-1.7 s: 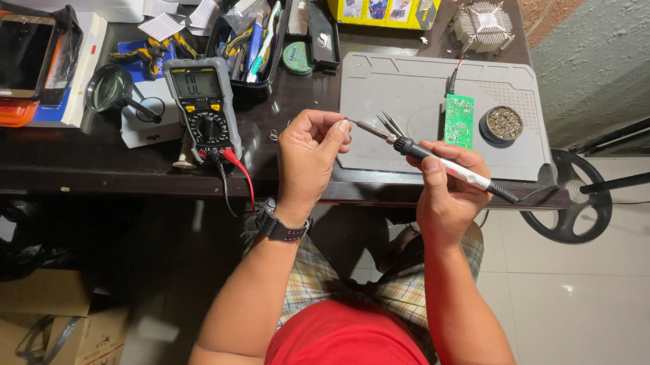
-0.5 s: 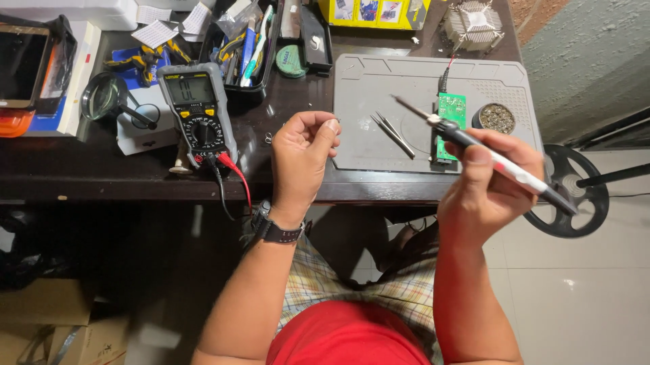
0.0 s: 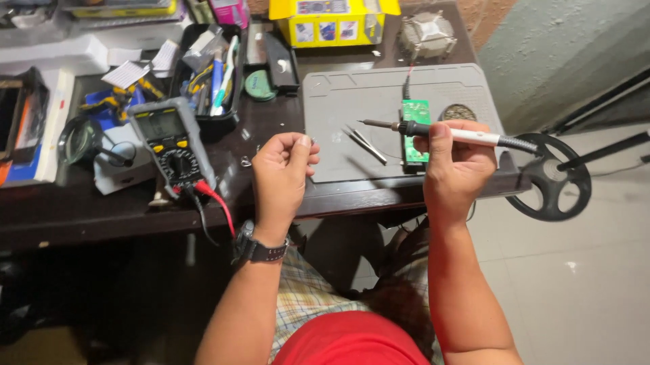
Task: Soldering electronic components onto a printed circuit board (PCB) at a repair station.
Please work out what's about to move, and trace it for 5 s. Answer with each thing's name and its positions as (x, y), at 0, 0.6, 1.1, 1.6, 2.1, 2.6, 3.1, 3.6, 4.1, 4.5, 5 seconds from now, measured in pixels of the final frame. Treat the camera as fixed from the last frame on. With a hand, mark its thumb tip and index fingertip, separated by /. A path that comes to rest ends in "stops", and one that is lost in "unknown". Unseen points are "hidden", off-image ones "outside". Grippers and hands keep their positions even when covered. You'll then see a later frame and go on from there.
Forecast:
soldering iron with white and black handle: (445, 133) (528, 127) (533, 132) (399, 176) (388, 176) (387, 177) (384, 178) (418, 174) (403, 155) (410, 166) (392, 176)
right hand: (437, 121)/(438, 128) (526, 114)/(524, 122) (526, 119)/(531, 125) (389, 173)/(403, 168) (377, 175)/(392, 169) (374, 176)/(388, 168) (369, 177)/(384, 170) (401, 164)/(418, 161) (388, 144)/(397, 139) (402, 160)/(405, 155) (384, 174)/(392, 165)

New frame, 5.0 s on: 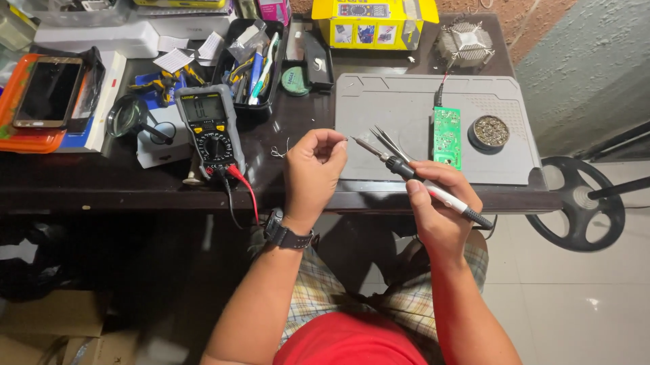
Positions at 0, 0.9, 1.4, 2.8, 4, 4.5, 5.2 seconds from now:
soldering iron with white and black handle: (419, 181) (421, 184) (437, 177) (425, 174) (429, 173) (489, 153) (538, 106)
tiny electronic component with wire leads: (346, 140) (346, 141) (344, 138) (353, 133) (350, 123) (340, 117) (349, 129)
left hand: (342, 145)/(342, 140) (341, 146)/(342, 141) (338, 142)/(342, 136) (348, 131)/(349, 133) (346, 119)/(347, 124) (337, 116)/(337, 116) (344, 132)/(343, 126)
right hand: (411, 179)/(420, 171) (407, 180)/(417, 175) (432, 171)/(439, 166) (415, 166)/(425, 164) (422, 164)/(429, 163) (478, 140)/(492, 138) (521, 95)/(527, 90)

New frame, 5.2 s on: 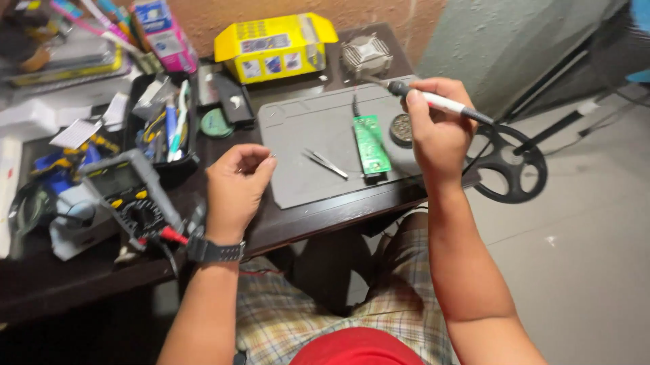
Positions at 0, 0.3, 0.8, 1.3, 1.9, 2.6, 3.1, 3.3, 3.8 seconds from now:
soldering iron with white and black handle: (427, 98) (400, 63) (390, 51) (385, 45) (385, 58) (384, 69) (390, 60) (387, 56) (423, 60)
right hand: (411, 92)/(414, 87) (384, 67)/(380, 59) (378, 56)/(375, 45) (371, 40)/(381, 38) (377, 59)/(376, 46) (379, 72)/(370, 70) (384, 66)/(381, 51) (378, 58)/(382, 45) (410, 48)/(414, 58)

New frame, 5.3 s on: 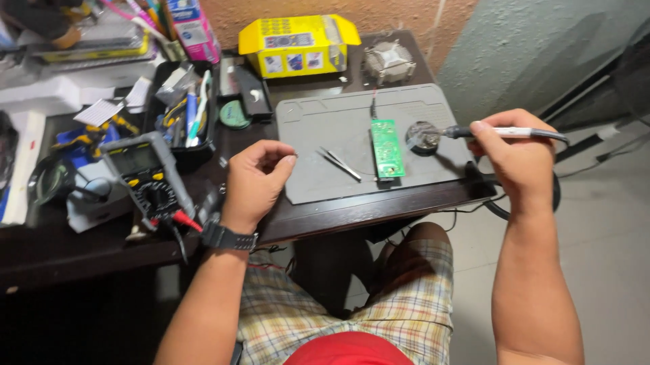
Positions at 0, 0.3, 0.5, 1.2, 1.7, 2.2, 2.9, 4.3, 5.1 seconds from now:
soldering iron with white and black handle: (491, 132) (433, 159) (374, 181) (357, 190) (355, 191) (359, 190) (345, 197) stops
tiny electronic component with wire leads: (296, 156) (296, 152) (295, 150) (289, 147) (288, 146) (279, 143) stops
left hand: (292, 158)/(293, 154) (292, 155)/(293, 153) (291, 152)/(293, 150) (284, 149)/(288, 150) (284, 149)/(287, 150) (275, 144)/(277, 143) (278, 146)/(277, 137) (282, 142)/(283, 142) (277, 140)/(279, 141)
right hand: (475, 125)/(480, 130) (421, 158)/(421, 146) (362, 178)/(372, 169) (340, 186)/(349, 181) (337, 186)/(343, 183) (343, 185)/(352, 182) (330, 192)/(338, 188) stops

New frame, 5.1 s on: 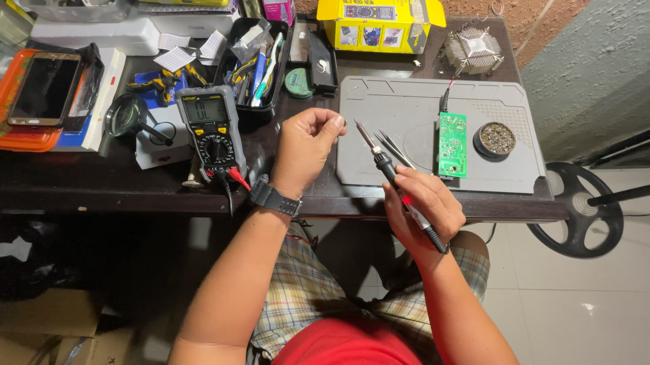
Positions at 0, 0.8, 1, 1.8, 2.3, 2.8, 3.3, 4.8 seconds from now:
soldering iron with white and black handle: (401, 189) (392, 189) (390, 189) (424, 183) (417, 186) (411, 186) (409, 186) (417, 184)
right hand: (386, 184)/(395, 180) (379, 186)/(383, 183) (379, 187)/(381, 184) (411, 174)/(422, 170) (400, 180)/(414, 176) (396, 181)/(408, 177) (393, 180)/(404, 177) (404, 177)/(415, 174)

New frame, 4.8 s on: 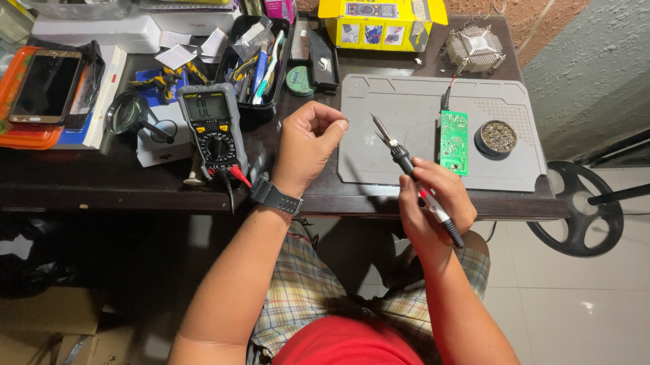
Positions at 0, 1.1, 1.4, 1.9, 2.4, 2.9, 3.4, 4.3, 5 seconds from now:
soldering iron with white and black handle: (418, 181) (412, 183) (411, 184) (413, 183) (413, 184) (417, 182) (426, 180) outside outside
tiny electronic component with wire leads: (347, 121) (351, 124) (350, 124) (352, 124) (354, 125) (351, 122) (349, 122) (354, 136) (359, 140)
left hand: (342, 121)/(342, 115) (348, 129)/(348, 121) (347, 128)/(349, 121) (347, 129)/(348, 122) (345, 131)/(349, 127) (347, 129)/(348, 124) (347, 124)/(345, 115) (350, 138)/(352, 133) (354, 143)/(356, 138)
right hand: (405, 175)/(416, 171) (398, 179)/(410, 175) (397, 179)/(407, 175) (400, 178)/(412, 175) (399, 178)/(411, 175) (402, 176)/(414, 174) (413, 173)/(425, 169) outside outside

